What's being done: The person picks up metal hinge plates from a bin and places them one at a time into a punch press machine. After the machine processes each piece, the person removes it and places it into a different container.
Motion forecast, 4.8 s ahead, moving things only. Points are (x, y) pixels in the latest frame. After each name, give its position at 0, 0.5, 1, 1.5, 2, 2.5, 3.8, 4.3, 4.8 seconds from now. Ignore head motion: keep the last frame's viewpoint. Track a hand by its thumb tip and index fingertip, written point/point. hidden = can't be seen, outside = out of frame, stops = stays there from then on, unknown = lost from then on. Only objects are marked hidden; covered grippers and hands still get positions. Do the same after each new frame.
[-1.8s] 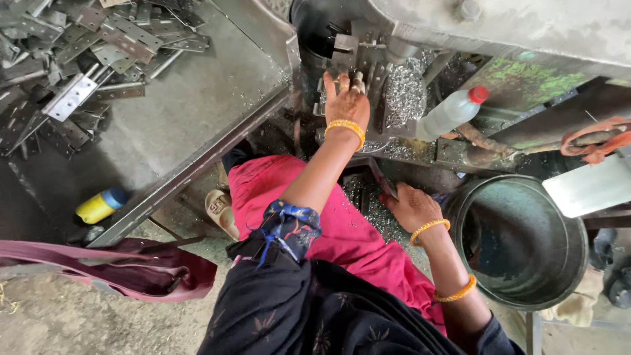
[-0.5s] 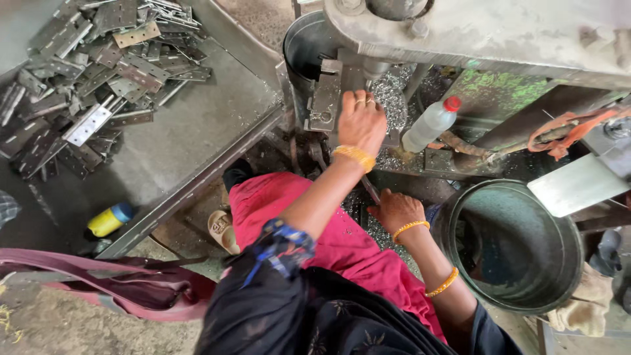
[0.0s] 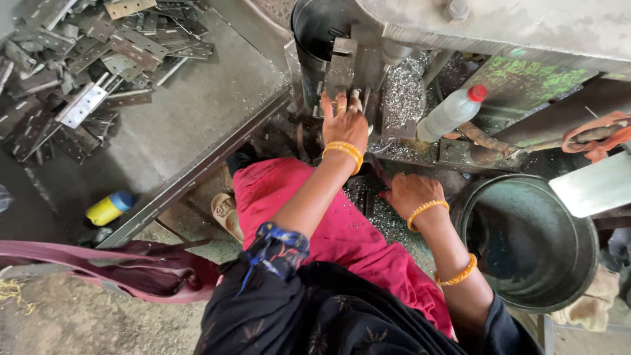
dark steel hinge: (355, 101) (356, 96) (360, 82) (363, 80) (362, 63) hidden hidden hidden hidden
gray steel hinge: hidden hidden hidden hidden hidden hidden (347, 101) (362, 108) (361, 90)
left hand: (361, 122)/(356, 110) (356, 121)/(355, 105) (359, 110)/(357, 103) (356, 108)/(356, 100) (361, 92)/(361, 82) (342, 90)/(346, 70) (334, 116)/(327, 107) (367, 138)/(358, 135) (362, 120)/(358, 109)
right hand: (381, 196)/(403, 191) (384, 197)/(402, 192) (379, 202)/(397, 198) (378, 204)/(394, 202) (380, 203)/(398, 198) (374, 206)/(387, 201) (379, 202)/(397, 197) (389, 188)/(404, 179) (382, 210)/(397, 204)

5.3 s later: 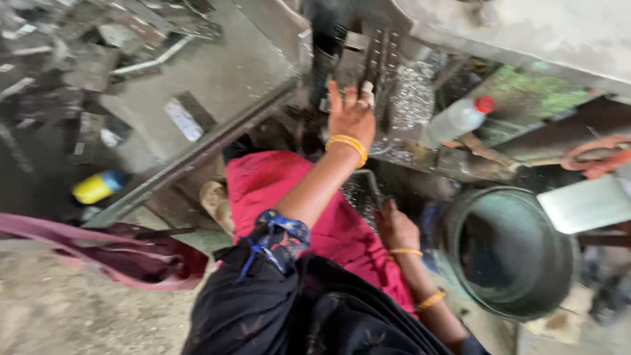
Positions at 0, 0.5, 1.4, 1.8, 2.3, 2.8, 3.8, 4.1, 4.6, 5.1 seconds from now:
bent metal press lever: (373, 181) (374, 180) (379, 171) (382, 171) (379, 178) (376, 177) (377, 182) (365, 179) (372, 171) (372, 167)
shiny steel hinge: (189, 116) (189, 116) (189, 116) (189, 116) (189, 116) (189, 116) (189, 116) (165, 118) (193, 118) (361, 90)
gray steel hinge: (367, 84) (370, 83) (380, 79) (364, 112) (372, 89) (368, 84) hidden hidden hidden hidden
left hand: (364, 115)/(367, 96) (367, 105)/(370, 90) (386, 118)/(390, 104) (361, 126)/(360, 109) (371, 120)/(365, 107) (363, 106)/(364, 89) (265, 98)/(268, 91) (176, 114)/(150, 116) (185, 123)/(189, 107) (360, 112)/(359, 102)
right hand: (374, 208)/(389, 204) (378, 209)/(394, 206) (380, 197)/(398, 187) (384, 198)/(401, 191) (379, 208)/(393, 206) (379, 206)/(397, 202) (378, 207)/(396, 205) (370, 210)/(388, 204) (374, 200)/(391, 197) (373, 195)/(389, 192)

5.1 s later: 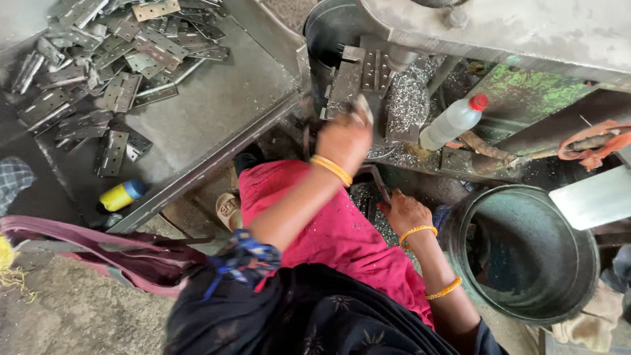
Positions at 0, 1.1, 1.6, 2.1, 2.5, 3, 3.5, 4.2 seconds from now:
bent metal press lever: (378, 177) (382, 183) (377, 188) (383, 184) (383, 189) (378, 179) (378, 176) (371, 186)
shiny steel hinge: (362, 106) (372, 96) (368, 96) (369, 92) (367, 90) (368, 89) (370, 80) (368, 82)
left hand: (362, 126)/(361, 118) (368, 120)/(368, 99) (367, 112)/(366, 95) (366, 115)/(366, 96) (362, 111)/(363, 93) (363, 109)/(367, 93) (363, 106)/(365, 94) (363, 102)/(368, 85)
right hand: (379, 204)/(395, 201) (383, 210)/(398, 208) (382, 218)/(397, 214) (386, 206)/(403, 201) (382, 205)/(399, 197) (382, 203)/(400, 199) (379, 204)/(395, 201) (374, 214)/(390, 211)

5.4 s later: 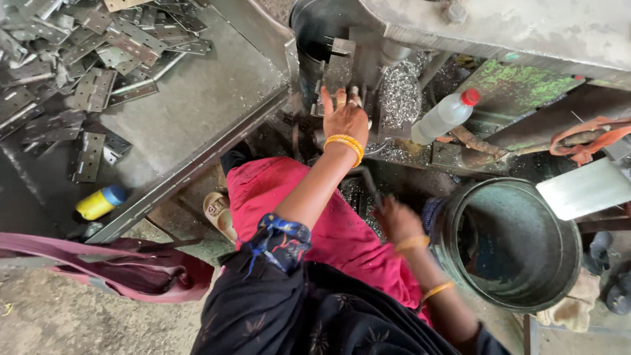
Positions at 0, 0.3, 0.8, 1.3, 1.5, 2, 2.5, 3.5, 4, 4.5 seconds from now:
shiny steel hinge: (356, 93) (357, 94) (352, 85) (355, 77) (349, 82) hidden hidden hidden hidden hidden
dark perforated steel hinge: (88, 157) (88, 157) (88, 157) (88, 157) (88, 157) (111, 138) (133, 120) (356, 114) (357, 98) (357, 91)
steel hinge with one bright leaf: (114, 147) (114, 147) (114, 147) (114, 147) (114, 147) (114, 147) (142, 131) (206, 115) stops
left hand: (354, 119)/(352, 108) (353, 123)/(353, 105) (347, 117)/(348, 106) (350, 98)/(349, 88) (348, 96)/(345, 92) (330, 106)/(335, 83) (154, 139)/(129, 132) (356, 141)/(355, 128) (361, 128)/(357, 106) (351, 112)/(353, 99)
right hand: (369, 214)/(385, 208) (378, 203)/(395, 198) (370, 202)/(386, 198) (367, 212)/(384, 210) (369, 209)/(386, 205) (380, 217)/(389, 218) (373, 215)/(391, 216) (373, 202)/(394, 194) (379, 211)/(392, 205) (380, 204)/(392, 202)

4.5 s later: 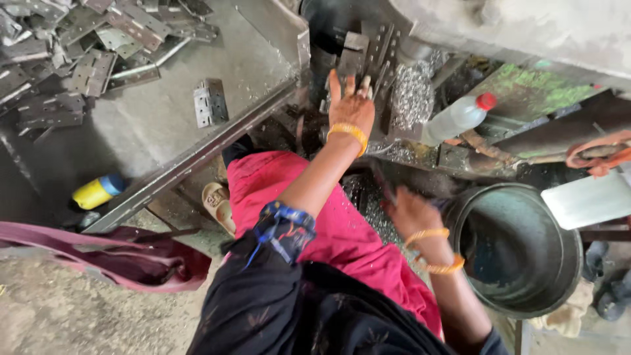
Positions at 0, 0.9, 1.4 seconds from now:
dark perforated steel hinge: (369, 81) (363, 89) (381, 73)
left hand: (361, 104)/(364, 89) (364, 130)/(360, 102) (383, 106)/(379, 104)

